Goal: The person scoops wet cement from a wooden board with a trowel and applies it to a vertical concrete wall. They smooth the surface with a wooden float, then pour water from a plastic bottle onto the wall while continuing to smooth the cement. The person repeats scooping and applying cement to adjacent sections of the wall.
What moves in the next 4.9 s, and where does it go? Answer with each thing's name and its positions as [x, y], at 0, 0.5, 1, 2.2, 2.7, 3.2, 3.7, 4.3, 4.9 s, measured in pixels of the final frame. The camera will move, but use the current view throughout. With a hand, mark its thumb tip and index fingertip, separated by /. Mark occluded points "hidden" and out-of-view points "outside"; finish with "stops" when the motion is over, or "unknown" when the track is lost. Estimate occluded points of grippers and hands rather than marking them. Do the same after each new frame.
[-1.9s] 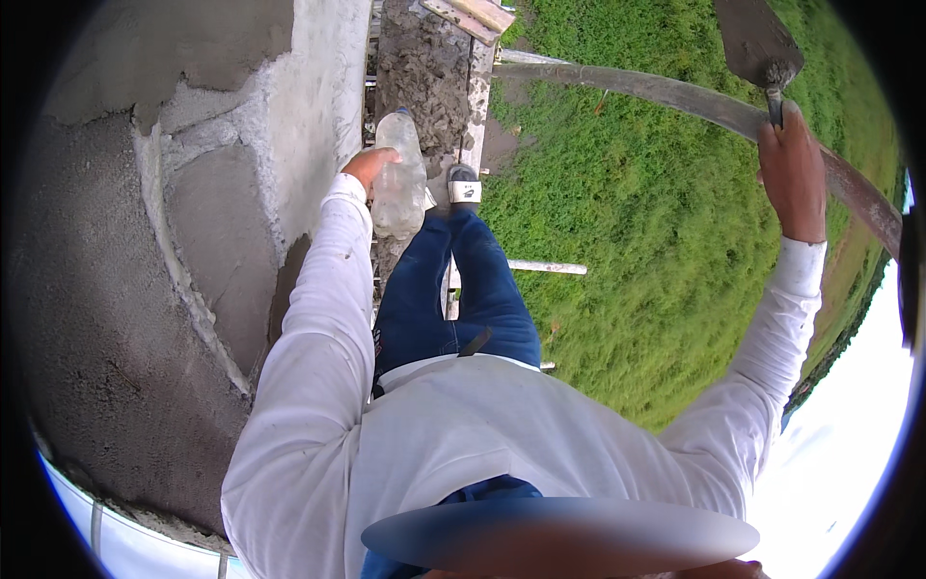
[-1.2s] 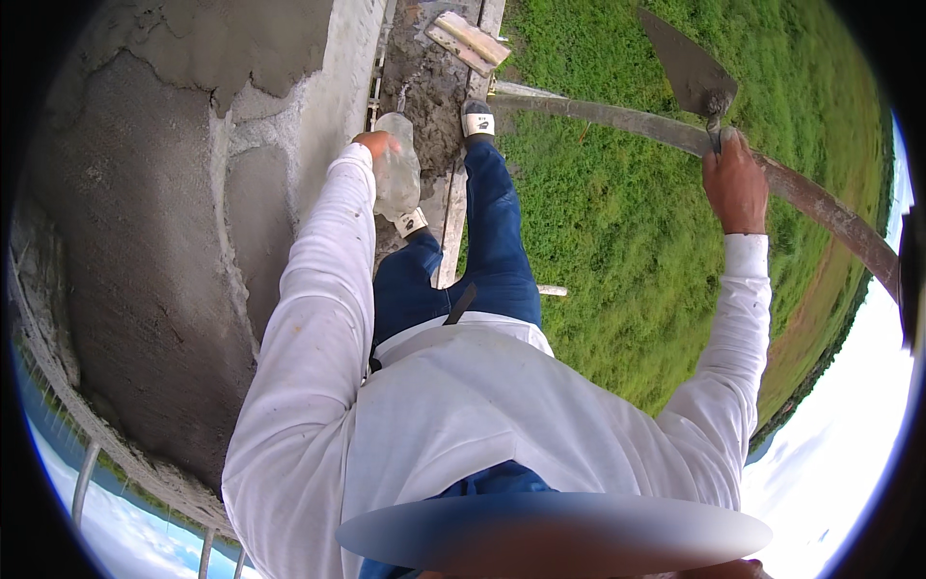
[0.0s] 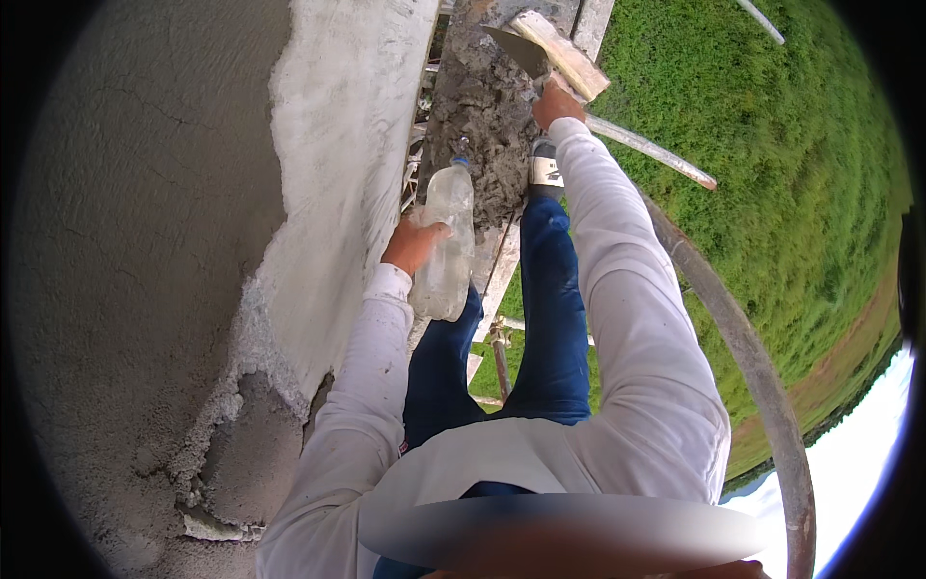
clear plastic bottle with blue neck ring: [446, 240] [446, 264] [449, 235] [441, 237] [440, 248] [439, 258] [453, 261] stops
pointed metal trowel: [524, 55] [488, 52] [525, 86] [464, 142] [474, 157] [830, 260] [743, 234] [532, 133] [496, 166]
left hand: [447, 228]/[439, 216] [443, 255]/[439, 245] [445, 227]/[441, 215] [438, 224]/[431, 220] [439, 231]/[428, 230] [442, 247]/[428, 241] [455, 247]/[439, 236] [455, 247]/[449, 243] [449, 252]/[443, 242]
right hand: [542, 100]/[550, 93] [513, 78]/[513, 74] [555, 118]/[554, 114] [506, 154]/[502, 146] [509, 197]/[511, 189] [769, 335]/[786, 331] [733, 326]/[751, 302] [539, 161]/[548, 154] [503, 210]/[509, 206]

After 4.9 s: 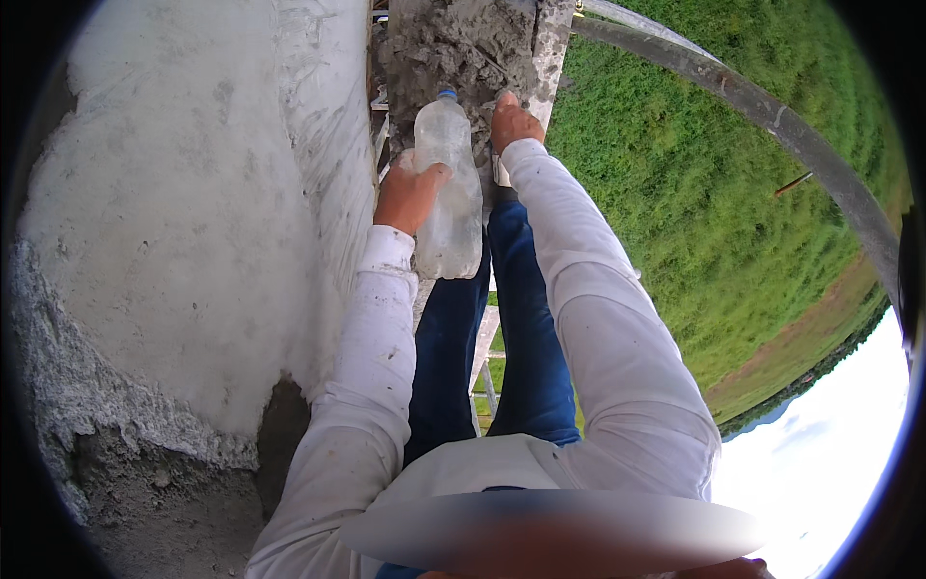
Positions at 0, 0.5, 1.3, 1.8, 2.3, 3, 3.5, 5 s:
clear plastic bottle with blue neck ring: [447, 185] [407, 224] [408, 235] [402, 238] [403, 249] [413, 246] [408, 248] [417, 245]
pointed metal trowel: [488, 62] [441, 144] [423, 72] [417, 146] [421, 143] [471, 83] [475, 79] [461, 47]
left hand: [443, 171]/[433, 163] [404, 220]/[382, 203] [407, 233]/[386, 214] [400, 237]/[379, 217] [402, 244]/[383, 227] [412, 244]/[392, 224] [408, 241]/[390, 221] [418, 242]/[393, 221]
right hand: [506, 115]/[513, 111] [473, 182]/[484, 172] [438, 97]/[445, 107] [443, 177]/[452, 181] [455, 161]/[466, 153] [516, 95]/[530, 104] [514, 119]/[522, 124] [482, 81]/[492, 86]

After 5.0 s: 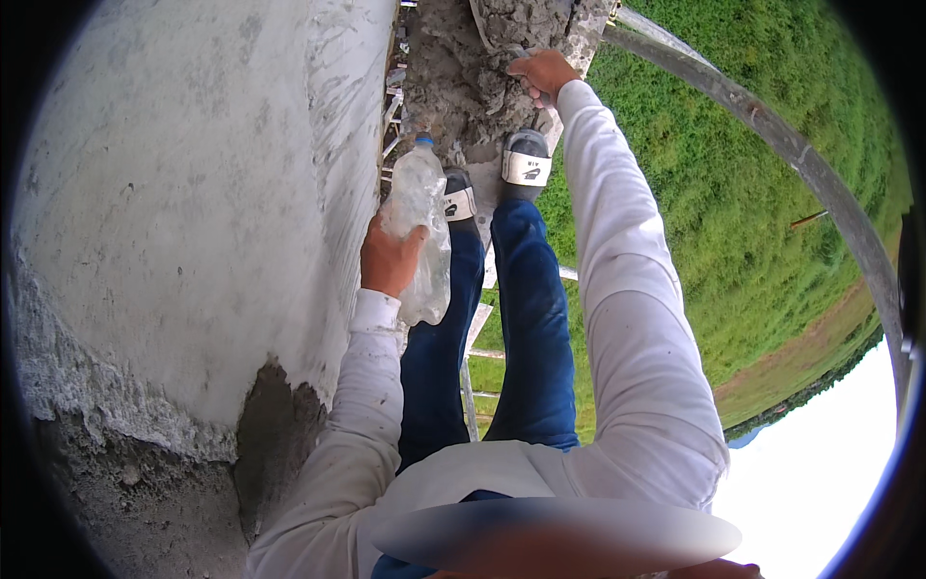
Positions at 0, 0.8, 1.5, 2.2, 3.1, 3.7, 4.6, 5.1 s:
clear plastic bottle with blue neck ring: [420, 232] [466, 181] [413, 246] [424, 248] [433, 229] [419, 232] [439, 209] [463, 142]
pointed metal trowel: [492, 36] [512, 71] [508, 117] [522, 105] [535, 45] [535, 95] [506, 38] [590, 7]
left hand: [422, 229]/[397, 204] [464, 164]/[445, 147] [413, 249]/[393, 227] [424, 254]/[405, 226] [436, 237]/[410, 206] [420, 238]/[399, 212] [443, 214]/[419, 182] [467, 122]/[447, 109]
right hand: [508, 74]/[517, 80] [548, 124]/[557, 120] [541, 136]/[539, 136] [558, 120]/[553, 117] [532, 88]/[536, 97] [530, 132]/[527, 128] [535, 68]/[542, 78] [574, 35]/[586, 34]

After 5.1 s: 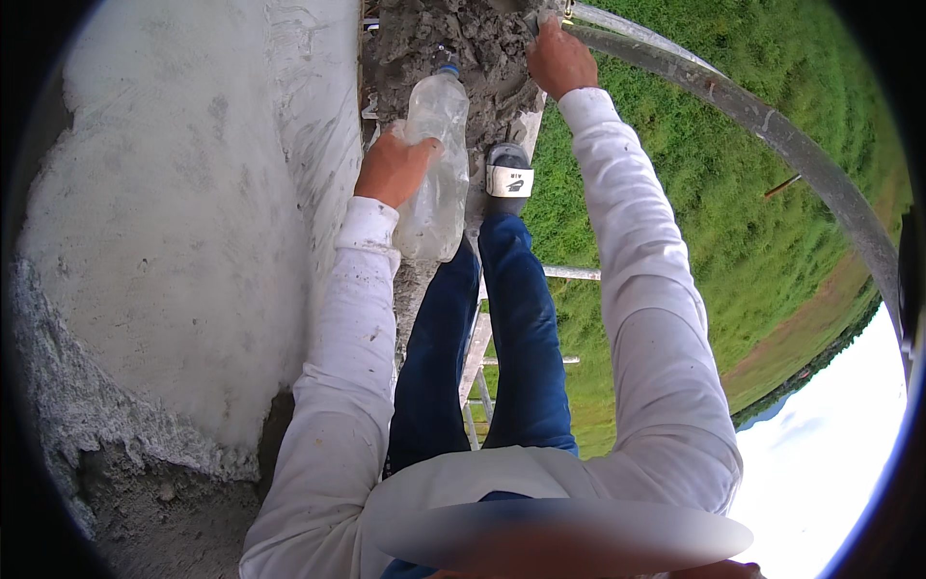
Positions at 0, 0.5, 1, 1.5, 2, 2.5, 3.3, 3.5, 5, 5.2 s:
clear plastic bottle with blue neck ring: [435, 165] [444, 164] [432, 145] [442, 173] [420, 180] [419, 233] [413, 212] [422, 195] hidden hidden
pointed metal trowel: [538, 12] [497, 65] [540, 43] [534, 83] [501, 85] [487, 103] [488, 81] [482, 106] [486, 119] [486, 119]
left hand: [436, 147]/[417, 136] [448, 138]/[433, 134] [431, 112]/[433, 118] [450, 154]/[437, 152] [414, 190]/[401, 155] [416, 248]/[405, 214] [420, 240]/[396, 193] [435, 235]/[412, 186] unknown
right hand: [528, 43]/[540, 38] [505, 125]/[513, 122] [542, 74]/[546, 70] [540, 143]/[548, 137] [519, 144]/[526, 135] [480, 129]/[493, 121] [494, 143]/[500, 137] [486, 137]/[502, 128] unknown

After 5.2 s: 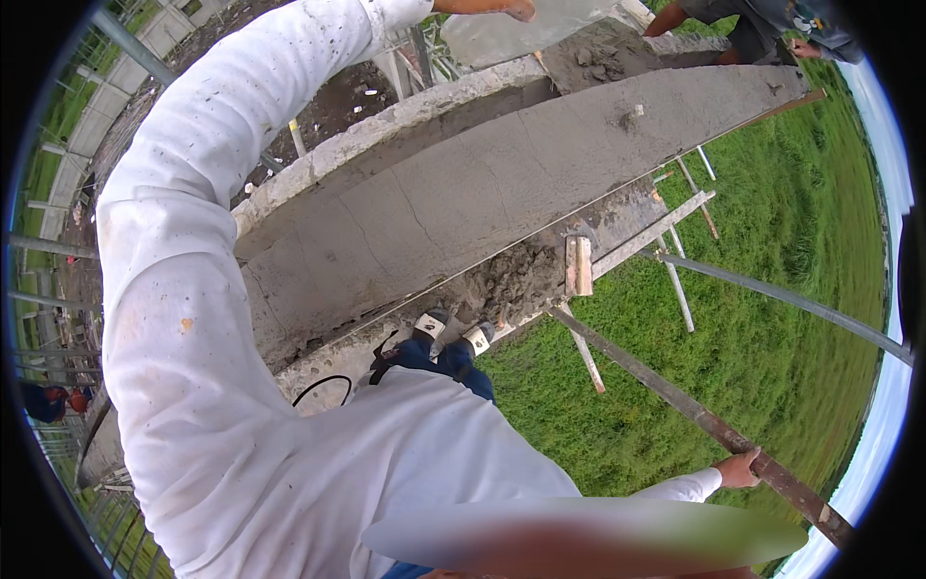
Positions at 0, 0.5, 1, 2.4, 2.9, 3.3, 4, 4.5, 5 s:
clear plastic bottle with blue neck ring: [514, 26] [515, 88] [489, 129] hidden hidden hidden hidden hidden hidden
rectangular wooden float: [579, 266] [579, 266] [579, 266] [579, 266] [579, 266] [579, 266] [570, 288] [562, 291] [557, 279]
left hand: [543, 11]/outside [495, 95]/[512, 71] [466, 122]/[491, 103] unknown
right hand: [761, 445]/[761, 469] [758, 452]/[755, 469] [757, 455]/[754, 474] [755, 449]/[758, 471] [746, 447]/[750, 469] [563, 320]/[565, 321] [574, 290]/[583, 288] [571, 294]/[574, 297] [542, 288]/[547, 294]

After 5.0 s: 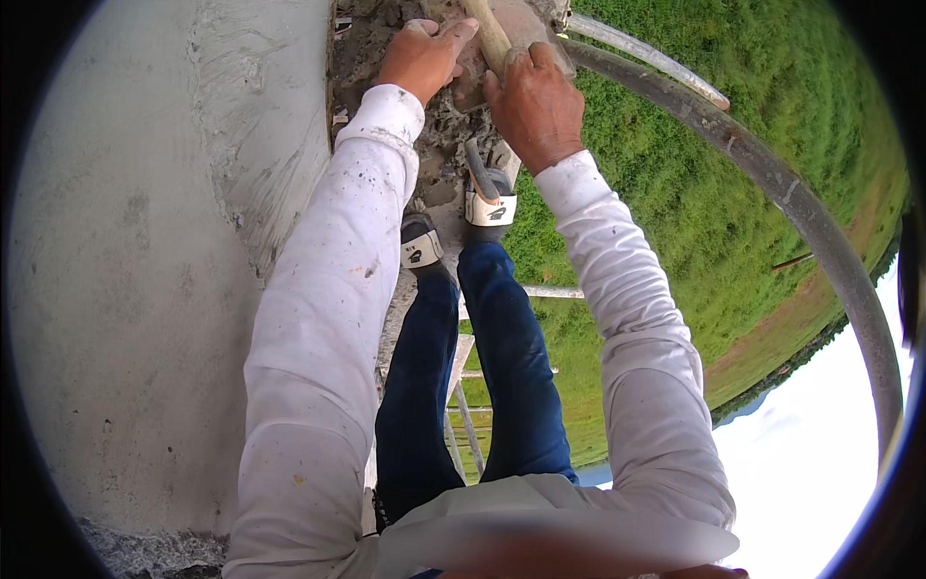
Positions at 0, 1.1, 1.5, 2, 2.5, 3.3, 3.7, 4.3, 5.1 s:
pointed metal trowel: [476, 159] [554, 62] [532, 71] [477, 103] [455, 147] outside hidden hidden hidden
rectangular wooden float: [496, 41] [367, 172] [380, 191] [380, 178] [367, 207] [465, 228] [684, 358] hidden hidden
left hand: [476, 26]/[442, 33] [372, 186]/[365, 172] [382, 205]/[378, 187] [381, 189]/[378, 175] [359, 214]/[370, 199] [448, 261]/[498, 213] [520, 529]/[683, 382] unknown
right hand: [490, 77]/[514, 76] [542, 127]/[559, 127] [516, 99]/[530, 98] [463, 176]/[479, 173] [465, 161]/[467, 166] [552, 555]/[600, 510] outside unknown

